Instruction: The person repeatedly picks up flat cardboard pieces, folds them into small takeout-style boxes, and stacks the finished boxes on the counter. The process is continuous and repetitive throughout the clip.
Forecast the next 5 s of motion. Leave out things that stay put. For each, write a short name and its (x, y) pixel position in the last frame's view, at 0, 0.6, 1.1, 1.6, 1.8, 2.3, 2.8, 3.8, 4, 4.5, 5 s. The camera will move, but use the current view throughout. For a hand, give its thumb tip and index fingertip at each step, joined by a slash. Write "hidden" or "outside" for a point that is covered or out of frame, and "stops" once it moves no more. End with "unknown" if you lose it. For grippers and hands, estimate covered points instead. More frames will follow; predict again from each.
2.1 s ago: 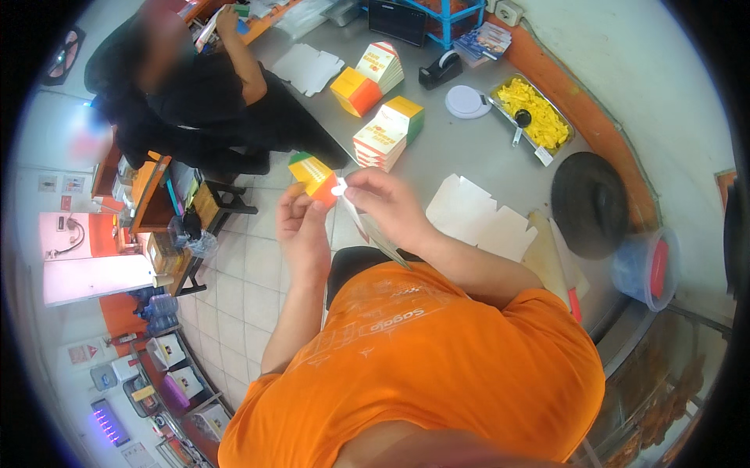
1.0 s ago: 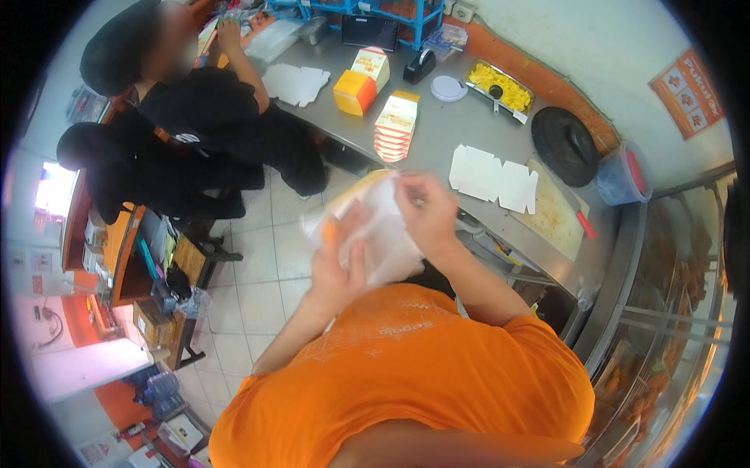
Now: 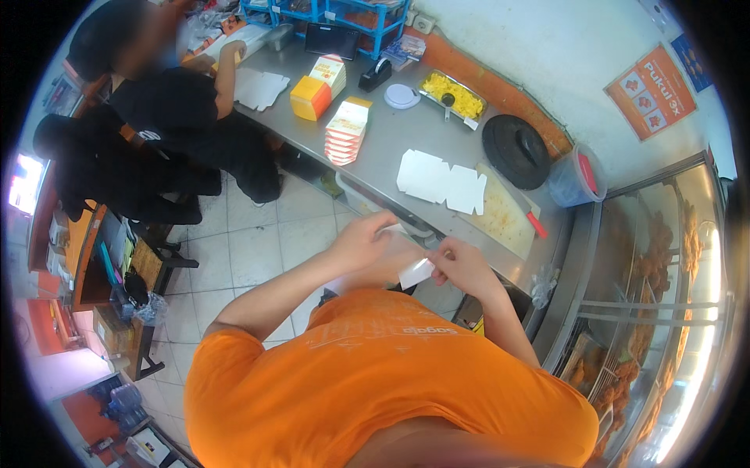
printed cardboard takeout box (yellow, orange, green and white): (393, 257) (498, 208) (485, 158) (478, 139) (470, 137) (472, 130) (450, 106) (472, 165) (474, 145) (481, 123) (501, 143)
left hand: (389, 232)/(395, 220) (490, 204)/(490, 196) (481, 135)/(483, 134) (477, 119)/(482, 118) (468, 116)/(474, 117) (472, 118)/(476, 118) (427, 96)/(418, 79) (457, 170)/(462, 164) (459, 161)/(464, 156) (462, 130)/(463, 126) (476, 130)/(476, 132)
right hand: (432, 253)/(440, 249) (505, 208)/(511, 196) (513, 154)/(519, 150) (487, 133)/(488, 132) (479, 126)/(478, 127) (478, 122)/(479, 122) (491, 130)/(472, 123) (482, 159)/(474, 167) (481, 146)/(476, 156) (484, 130)/(483, 128) (484, 137)/(482, 134)

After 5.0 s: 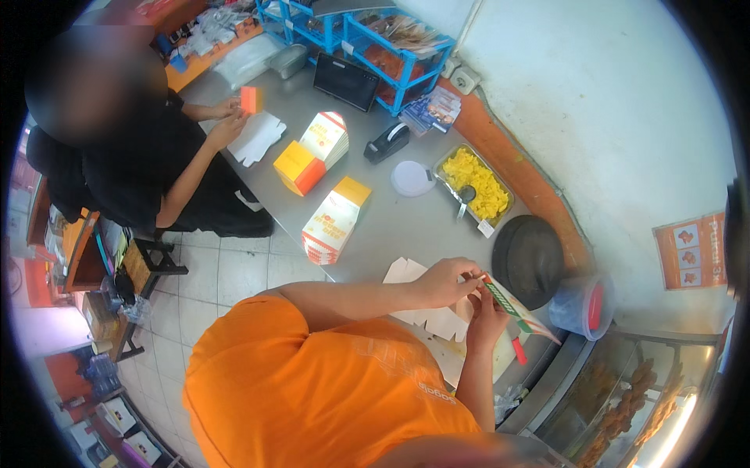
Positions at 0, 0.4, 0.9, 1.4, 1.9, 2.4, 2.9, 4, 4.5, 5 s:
printed cardboard takeout box (yellow, orange, green and white): (502, 301) (496, 309) (455, 275) (454, 262) (427, 240) (428, 246) (440, 249) (434, 261) (441, 260) (453, 235)
left hand: (478, 282)/(478, 279) (475, 284)/(482, 280) (441, 252)/(435, 247) (432, 254)/(424, 241) (440, 264)/(441, 258) (458, 263)/(461, 256) (463, 273)/(469, 268) (454, 275)/(452, 268) (461, 274)/(462, 262) (475, 265)/(477, 261)
right hand: (486, 286)/(486, 276) (483, 294)/(486, 279) (473, 294)/(476, 294) (453, 290)/(448, 288) (459, 286)/(457, 282) (472, 271)/(468, 265) (471, 280)/(469, 274) (467, 279)/(461, 279) (473, 277)/(467, 271) (487, 274)/(486, 270)

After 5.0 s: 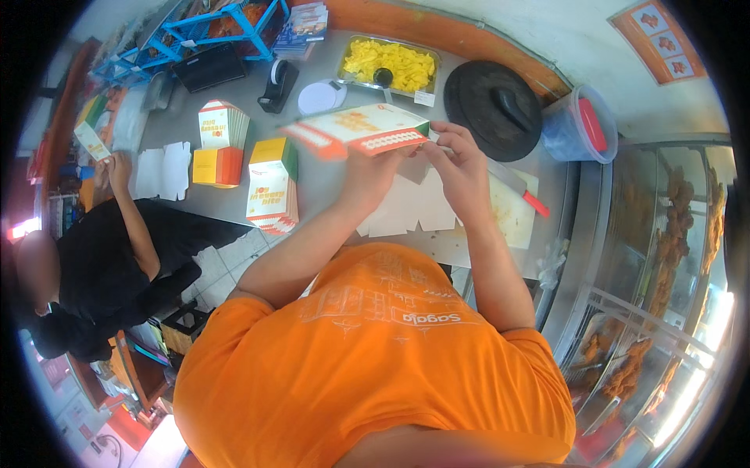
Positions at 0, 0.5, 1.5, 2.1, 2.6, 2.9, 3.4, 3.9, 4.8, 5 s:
printed cardboard takeout box (yellow, orange, green and white): (366, 129) (356, 141) (362, 168) (371, 155) (422, 164) (421, 174) (410, 213) (399, 224) (446, 153) (435, 142)
left hand: (409, 144)/(412, 137) (393, 145)/(391, 134) (393, 173)/(396, 162) (408, 173)/(413, 160) (395, 168)/(386, 135) (402, 170)/(403, 157) (399, 173)/(409, 155) (386, 166)/(401, 169) (428, 131)/(435, 128) (423, 115)/(426, 109)
right hand: (429, 146)/(427, 142) (419, 145)/(418, 140) (419, 176)/(422, 143) (415, 173)/(412, 155) (435, 175)/(433, 181) (429, 180)/(428, 186) (457, 159)/(449, 141) (439, 175)/(429, 167) (452, 122)/(456, 118) (439, 124)/(443, 117)

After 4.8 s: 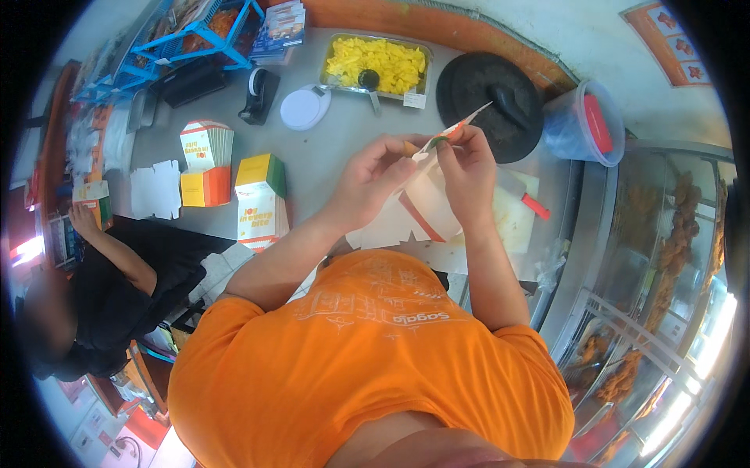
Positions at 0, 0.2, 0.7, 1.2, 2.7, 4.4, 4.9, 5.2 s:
printed cardboard takeout box (yellow, orange, green and white): (431, 181) (418, 170) (420, 169) (442, 156) (376, 266) (402, 151) (360, 159) (351, 173)
left hand: (409, 162)/(417, 156) (402, 143)/(408, 132) (403, 143)/(410, 132) (411, 184)/(412, 166) (351, 234)/(345, 212) (386, 197)/(393, 171) (321, 165)/(345, 164) (298, 201)/(311, 160)
right hand: (439, 142)/(443, 136) (424, 147)/(428, 138) (416, 146)/(420, 132) (432, 158)/(427, 135) (406, 183)/(400, 185) (411, 170)/(420, 149) (382, 186)/(381, 160) (366, 201)/(361, 174)

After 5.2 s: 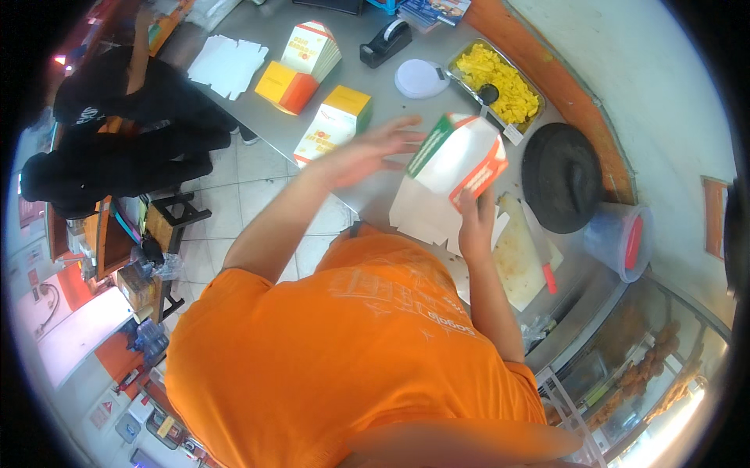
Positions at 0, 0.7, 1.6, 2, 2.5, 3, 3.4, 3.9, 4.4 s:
printed cardboard takeout box (yellow, orange, green and white): (457, 160) (352, 165) (313, 133) (338, 131) (347, 116) stops
printed cardboard takeout box (white inside): (434, 220) (434, 220) (434, 220) (457, 197) (491, 215) (490, 281) (517, 313) (509, 349) (476, 371)
left hand: (410, 153)/(423, 126) (340, 168)/(370, 106) (327, 118)/(341, 90) (350, 113)/(346, 83) (456, 179)/(459, 166) (481, 239)/(497, 229) (540, 288)/(551, 291) (499, 353)/(503, 339) (475, 356)/(481, 352)
right hand: (457, 190)/(459, 166) (385, 192)/(406, 149) (412, 231)/(422, 207) (430, 224)/(432, 209) (468, 233)/(476, 212) (519, 251)/(521, 242) (534, 312)/(530, 306) (510, 363)/(507, 357) (493, 378)/(492, 372)

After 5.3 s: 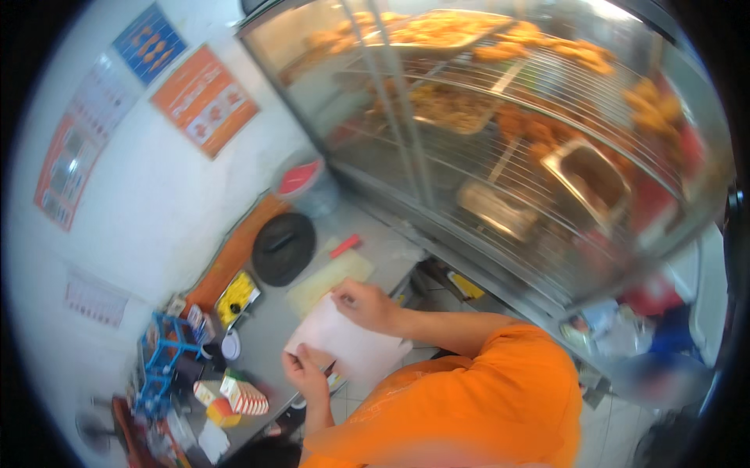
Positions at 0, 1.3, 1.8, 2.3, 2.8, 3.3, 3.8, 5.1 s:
printed cardboard takeout box (white inside): (346, 345) outside outside outside (553, 428) (509, 446) (386, 442) (297, 351)
left hand: (300, 345)/(292, 340) (528, 458)/(528, 452) outside outside outside outside (329, 465)/(331, 456) (286, 358)/(286, 369)
right hand: (339, 297)/(343, 291) (552, 452)/(549, 444) outside outside (551, 453)/(539, 445) (511, 444)/(508, 444) (361, 447)/(357, 431) (305, 332)/(307, 332)

